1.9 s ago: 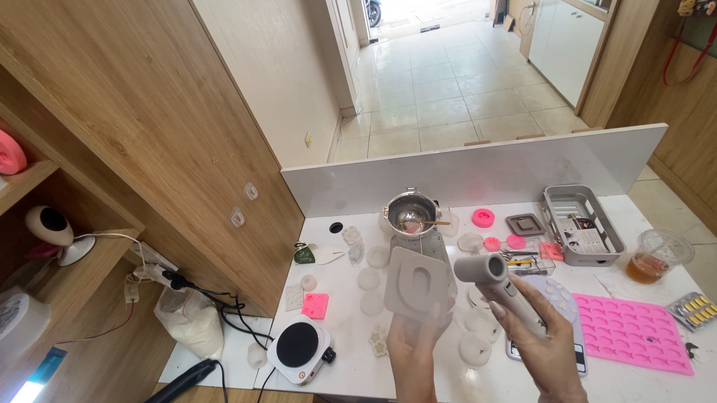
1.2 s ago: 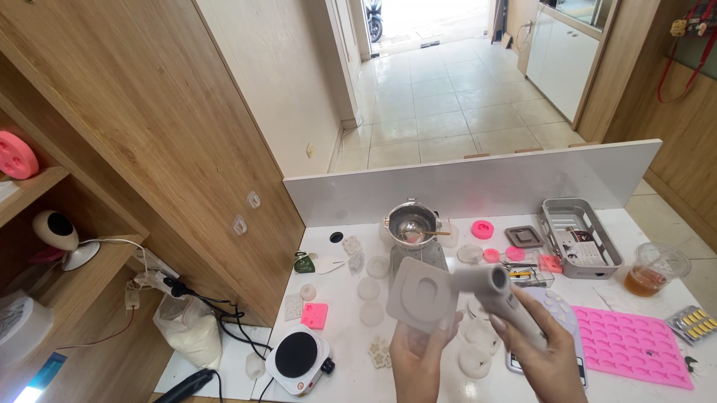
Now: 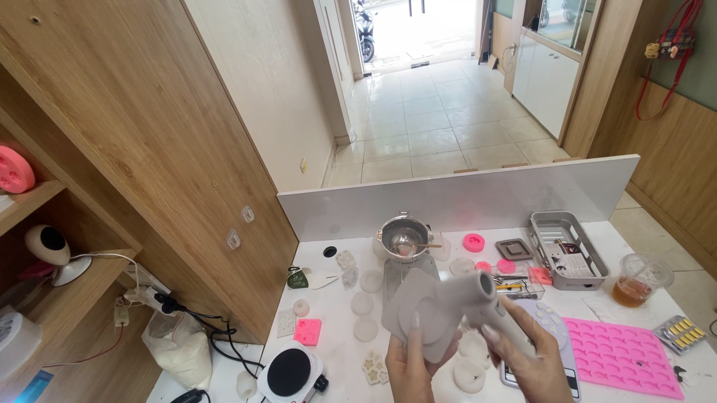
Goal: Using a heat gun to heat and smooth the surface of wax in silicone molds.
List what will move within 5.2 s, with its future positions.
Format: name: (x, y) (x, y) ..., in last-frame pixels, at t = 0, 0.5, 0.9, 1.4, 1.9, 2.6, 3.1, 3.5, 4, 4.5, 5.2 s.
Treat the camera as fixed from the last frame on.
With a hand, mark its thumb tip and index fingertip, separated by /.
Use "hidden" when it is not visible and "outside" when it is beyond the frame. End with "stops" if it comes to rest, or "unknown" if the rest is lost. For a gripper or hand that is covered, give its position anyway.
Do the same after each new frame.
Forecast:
gray handheld heat gun: (486, 311) (472, 311) (462, 326) (476, 341) (460, 352) (453, 356) (470, 382) outside outside (391, 394) (391, 383)
gray silicone mold with oval ring cavity: (419, 313) (411, 311) (398, 306) (389, 303) (401, 356) (415, 386) outside outside (417, 393) (417, 393) hidden
left hand: (416, 329)/(420, 312) (399, 322)/(421, 309) (379, 330)/(398, 305) (402, 348)/(389, 317) (391, 357)/(379, 343) (400, 382)/(399, 378) outside outside/(409, 399) outside/(354, 393) outside/(362, 389) outside/(362, 388)
right hand: (488, 340)/(494, 304) (473, 336)/(476, 303) (471, 350)/(471, 314) (473, 361)/(481, 323) (453, 376)/(466, 341) (449, 371)/(456, 346) (473, 394)/(473, 386) outside/(440, 401) outside/(405, 402) outside/(392, 395) (381, 397)/(390, 384)

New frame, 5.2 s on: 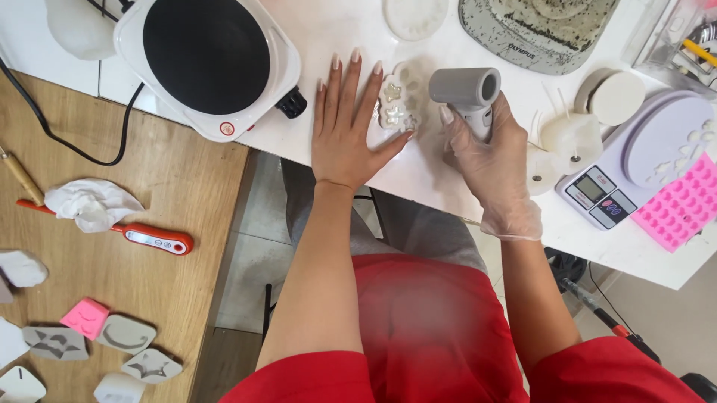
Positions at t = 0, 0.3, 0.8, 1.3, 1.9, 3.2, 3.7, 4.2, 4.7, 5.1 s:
gray handheld heat gun: (468, 96) (451, 100) (423, 115) (431, 116) (436, 114) (434, 98) (430, 105) (448, 89) (458, 108) (460, 118)
right hand: (438, 120)/(459, 91) (430, 127)/(448, 97) (417, 136)/(435, 108) (405, 140)/(427, 101) (413, 134)/(444, 106) (410, 121)/(428, 94) (408, 125)/(427, 98) (413, 109)/(438, 88) (426, 123)/(451, 110) (434, 136)/(454, 120)

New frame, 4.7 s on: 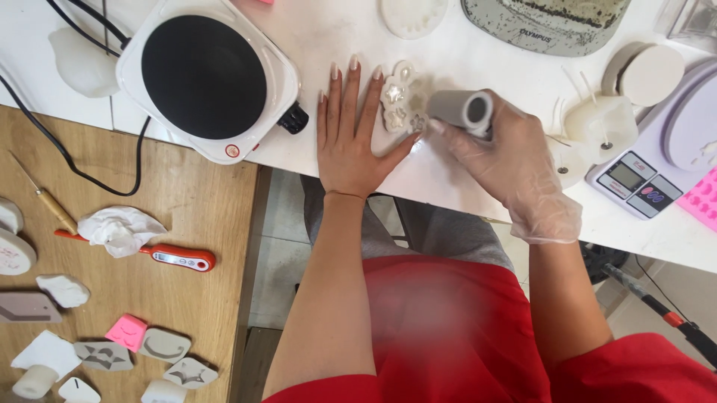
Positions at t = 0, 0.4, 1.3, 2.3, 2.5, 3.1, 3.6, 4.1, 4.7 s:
gray handheld heat gun: (467, 113) (470, 123) (460, 112) (491, 138) (502, 163) (463, 189) (436, 131) (474, 78) (423, 92)
left hand: (419, 130)/(379, 75) (420, 129)/(377, 72) (418, 130)/(378, 70) (411, 136)/(381, 80) (367, 160)/(394, 131) (409, 178)/(362, 115) (408, 136)/(375, 59) (412, 129)/(379, 52) (406, 127)/(378, 52)
right hand: (434, 132)/(460, 115) (443, 144)/(464, 125) (426, 124)/(448, 113) (457, 149)/(467, 140) (467, 167)/(480, 175) (427, 195)/(452, 189) (415, 141)/(432, 129) (435, 94)/(456, 75) (399, 111)/(414, 80)

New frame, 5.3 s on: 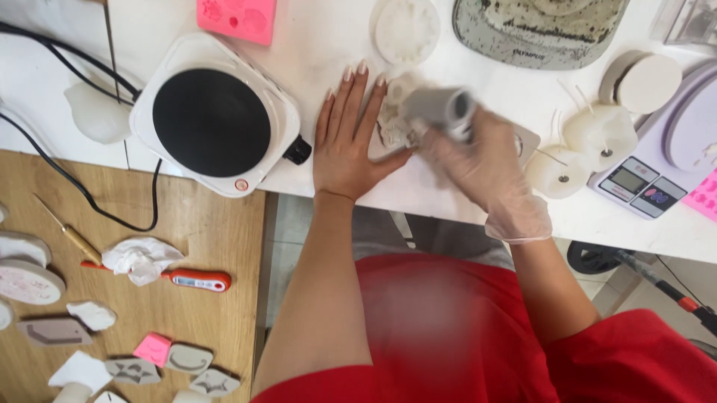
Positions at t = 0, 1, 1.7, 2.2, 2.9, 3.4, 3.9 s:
gray handheld heat gun: (446, 112) (462, 128) (418, 167) (416, 165) (426, 172) (428, 144) (418, 134)
left hand: (412, 143)/(380, 82) (417, 136)/(379, 72) (399, 134)/(379, 75) (401, 134)/(379, 73) (410, 136)/(372, 75) (403, 139)/(373, 76) (399, 136)/(378, 72)
right hand: (419, 136)/(436, 108) (434, 144)/(448, 130) (408, 181)/(420, 156) (403, 179)/(416, 154) (420, 187)/(430, 159) (413, 163)/(430, 138) (406, 156)/(426, 126)

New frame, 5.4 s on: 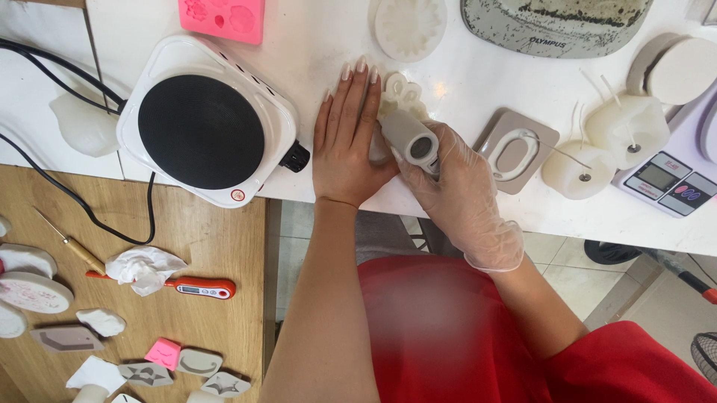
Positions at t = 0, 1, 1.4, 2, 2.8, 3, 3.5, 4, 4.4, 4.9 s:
gray handheld heat gun: (413, 140) (417, 132) (409, 153) (430, 119) (455, 127) (441, 119) (463, 142) (467, 171) (646, 242) outside
left hand: (399, 140)/(377, 80) (406, 142)/(376, 81) (395, 138)/(378, 78) (413, 142)/(376, 78) (420, 143)/(375, 81) (420, 147)/(379, 83) (422, 144)/(377, 77) (423, 157)/(392, 74) (449, 162)/(402, 79) (480, 162)/(426, 95)
right hand: (400, 162)/(421, 132) (402, 152)/(425, 130) (401, 174)/(416, 142) (412, 140)/(433, 118) (437, 148)/(456, 121) (421, 146)/(442, 116) (439, 161)/(470, 146) (398, 208)/(434, 158) outside/(621, 166) unknown

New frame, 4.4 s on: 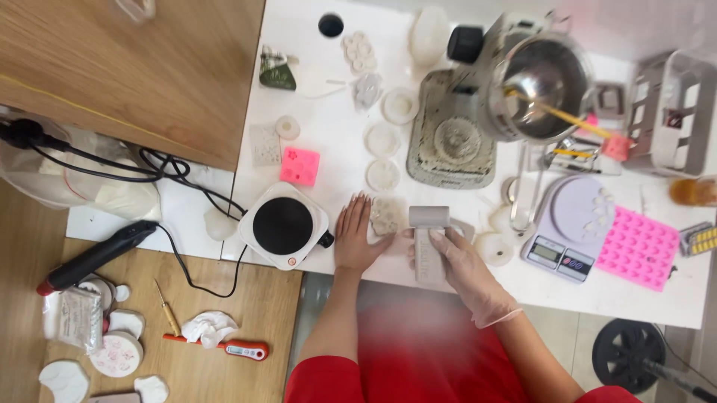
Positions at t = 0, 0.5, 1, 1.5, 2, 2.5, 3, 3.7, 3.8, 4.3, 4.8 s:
gray handheld heat gun: (429, 238) (479, 246) (484, 237) (491, 249) (495, 248) (465, 229) (431, 226) (423, 220) (420, 223) (429, 215) (424, 247)
left hand: (396, 234)/(370, 197) (402, 229)/(376, 203) (470, 256)/(453, 240) (493, 271)/(479, 258) (499, 268)/(478, 254) (471, 246)/(434, 226) (439, 259)/(403, 217) (424, 242)/(392, 206) (406, 240)/(377, 208) (398, 229)/(361, 199) (401, 230)/(368, 198)
right hand: (430, 230)/(429, 221) (465, 236)/(465, 217) (499, 237)/(467, 230) (505, 249)/(478, 247) (517, 245)/(486, 251) (484, 226)/(462, 217) (442, 221)/(431, 224) (426, 205)/(422, 209) (426, 207)/(417, 212) (415, 229)/(424, 224) (408, 263)/(414, 251)

